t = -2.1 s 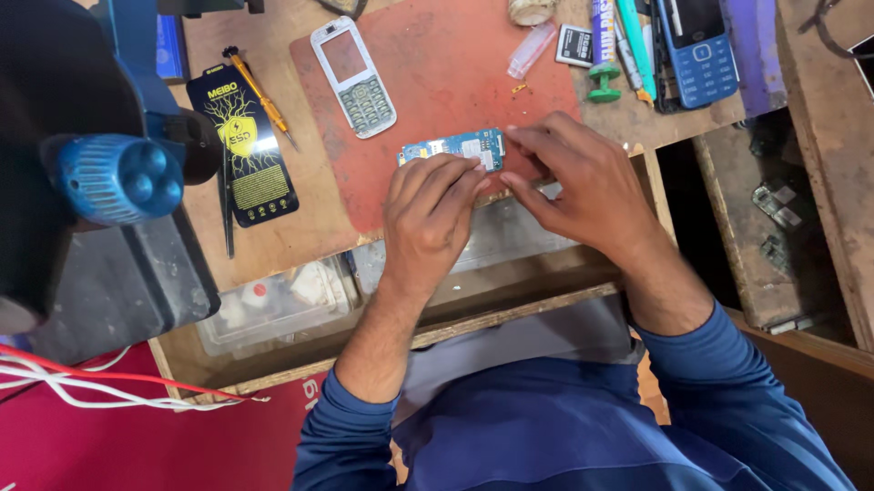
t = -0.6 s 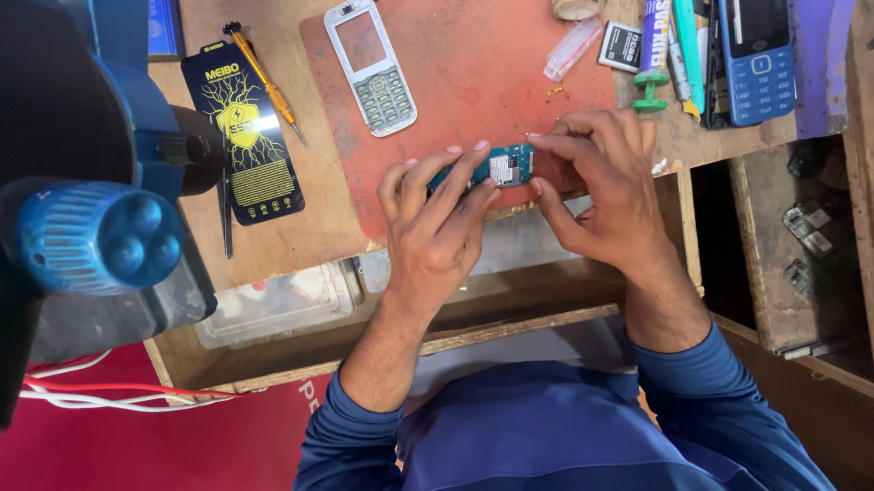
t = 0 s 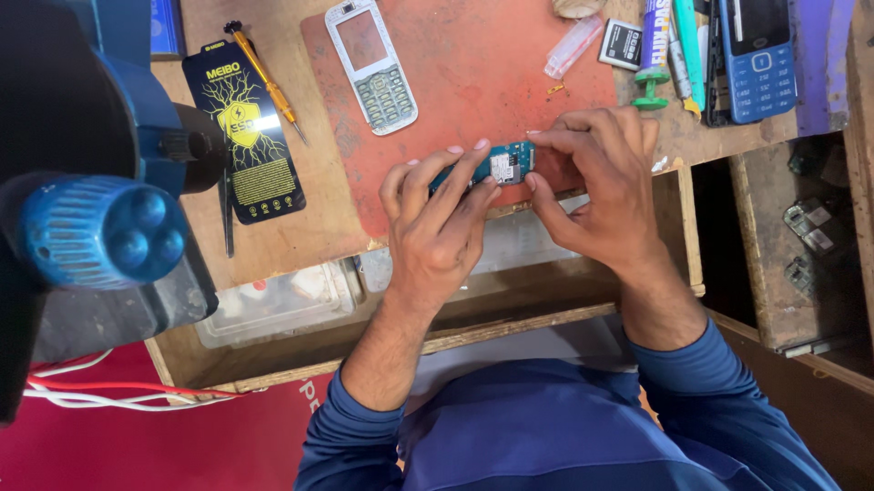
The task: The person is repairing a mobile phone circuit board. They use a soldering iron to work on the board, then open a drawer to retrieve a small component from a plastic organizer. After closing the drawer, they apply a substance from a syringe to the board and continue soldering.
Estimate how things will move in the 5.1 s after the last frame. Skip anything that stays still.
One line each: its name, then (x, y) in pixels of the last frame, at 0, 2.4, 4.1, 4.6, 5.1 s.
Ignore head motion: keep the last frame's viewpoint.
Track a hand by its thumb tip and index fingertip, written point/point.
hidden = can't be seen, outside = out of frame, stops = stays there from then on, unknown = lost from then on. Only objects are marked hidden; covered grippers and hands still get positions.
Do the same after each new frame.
green toothbrush: (688, 49) hidden hidden (673, 3) (752, 29)
right hand: (535, 179)/(536, 136) (590, 30)/(616, 10) unknown

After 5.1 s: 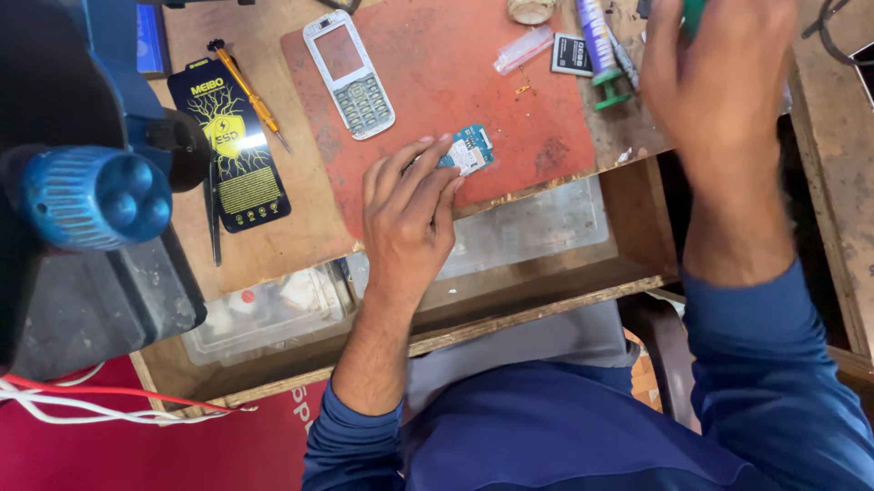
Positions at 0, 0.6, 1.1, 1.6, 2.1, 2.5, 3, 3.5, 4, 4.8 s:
green toothbrush: (692, 16) (524, 181) (520, 176) (519, 172) (517, 177) (524, 195) (522, 194) (523, 200) (552, 218) (550, 216)
right hand: (658, 8)/outside (551, 241)/(529, 179) (539, 252)/(524, 179) (539, 248)/(521, 172) (538, 252)/(525, 177) (541, 262)/(526, 190) (537, 260)/(524, 189) (539, 270)/(527, 198) (570, 287)/(552, 211) (568, 277)/(550, 206)

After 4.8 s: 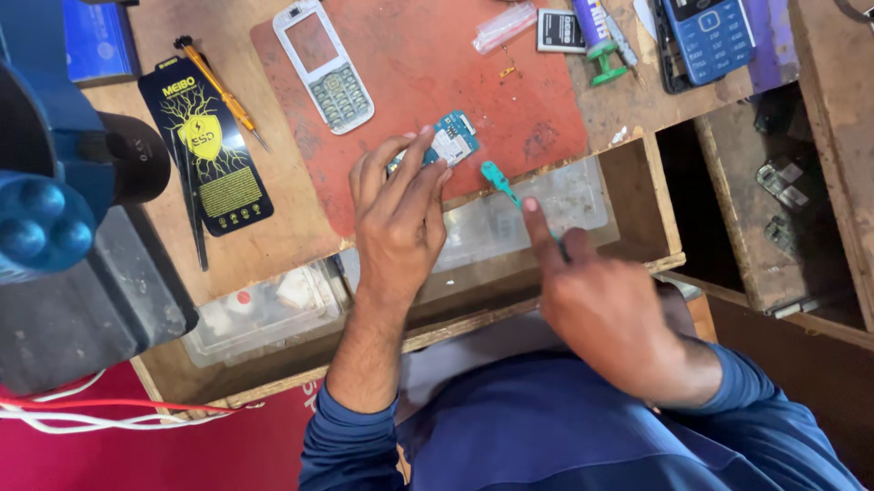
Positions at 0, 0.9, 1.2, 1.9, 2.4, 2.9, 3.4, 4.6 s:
blue phone circuit board: (440, 145) (438, 146) (435, 142) (439, 159) (450, 178) (461, 255) (484, 270) (446, 127)
green toothbrush: (533, 217) (517, 199) (514, 192) (636, 52) stops
left hand: (443, 179)/(438, 166) (444, 184)/(441, 166) (440, 185)/(439, 165) (446, 188)/(441, 173) (457, 203)/(448, 188) (494, 298)/(464, 290) (503, 309)/(472, 296) (465, 202)/(452, 191)
right hand: (561, 272)/(539, 201) (540, 265)/(517, 187) (539, 259)/(514, 177) (622, 121)/(639, 47) (481, 201)/(461, 137) (516, 275)/(544, 195) (523, 294)/(572, 216) (483, 172)/(493, 126)

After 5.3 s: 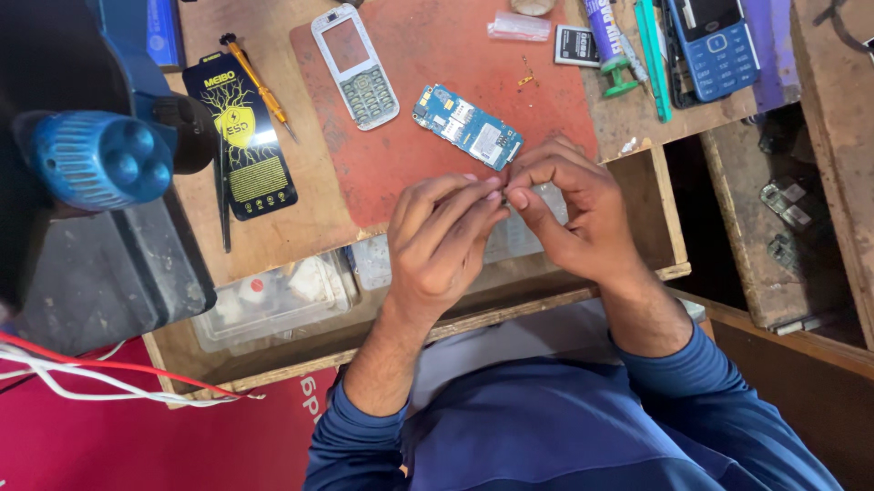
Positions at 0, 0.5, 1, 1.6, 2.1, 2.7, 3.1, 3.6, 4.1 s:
left hand: (503, 210)/(491, 193) (494, 206)/(484, 197) (494, 206)/(488, 198) (500, 207)/(494, 190) (471, 197)/(465, 188) (454, 188)/(449, 179) (453, 193)/(448, 185) (456, 188)/(452, 180) (457, 189)/(453, 180)
right hand: (510, 193)/(515, 191) (511, 202)/(512, 192) (521, 197)/(511, 173) (513, 196)/(514, 194) (509, 171)/(514, 139) (515, 159)/(509, 138) (511, 163)/(505, 147) stops

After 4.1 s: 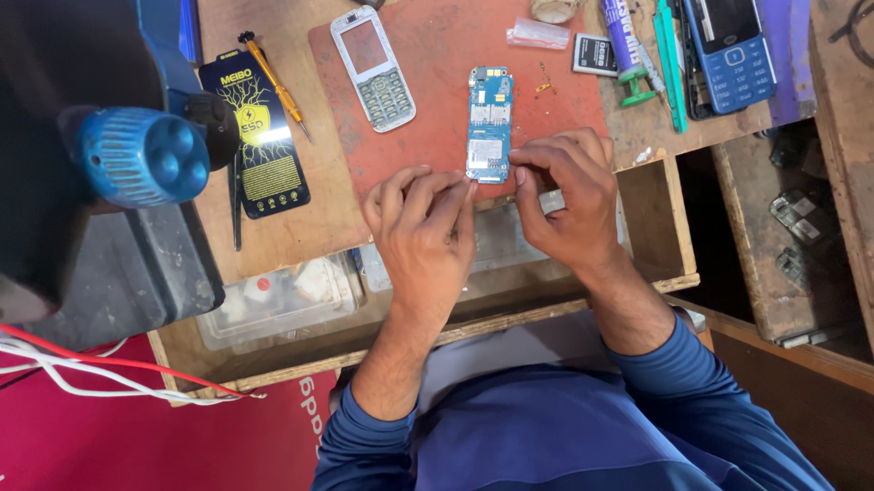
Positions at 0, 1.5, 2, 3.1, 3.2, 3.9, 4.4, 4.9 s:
soldering iron: hidden hidden hidden hidden outside outside outside (730, 93)
right hand: (522, 171)/(517, 156) (521, 169)/(521, 156) (532, 173)/(531, 155) (549, 410)/(554, 405) (557, 413)/(563, 406) outside/(771, 484) outside/(861, 419) (670, 120)/(681, 103)

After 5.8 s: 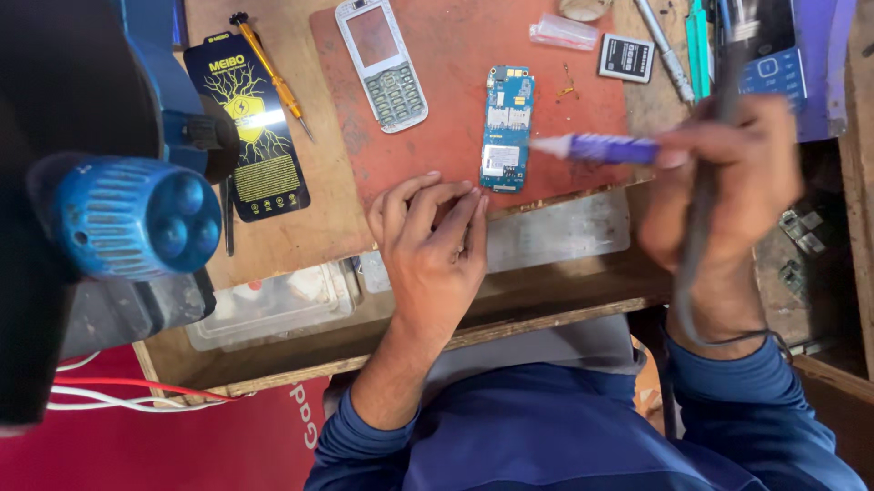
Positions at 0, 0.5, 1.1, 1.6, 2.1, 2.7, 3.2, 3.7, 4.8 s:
soldering iron: (725, 102) (618, 129) (618, 134) (620, 138) (620, 139) (614, 145) (617, 144) (613, 144) outside
purple flux paste syringe: (617, 149) (565, 173) (566, 175) (566, 177) (566, 176) (561, 177) (563, 177) (561, 177) (740, 86)
right hand: (680, 135)/(685, 126) (618, 162)/(596, 153) (618, 166)/(597, 155) (619, 169)/(598, 158) (617, 170)/(596, 159) (608, 173)/(587, 162) (610, 171)/(591, 164) (609, 174)/(588, 163) (765, 157)/(789, 136)

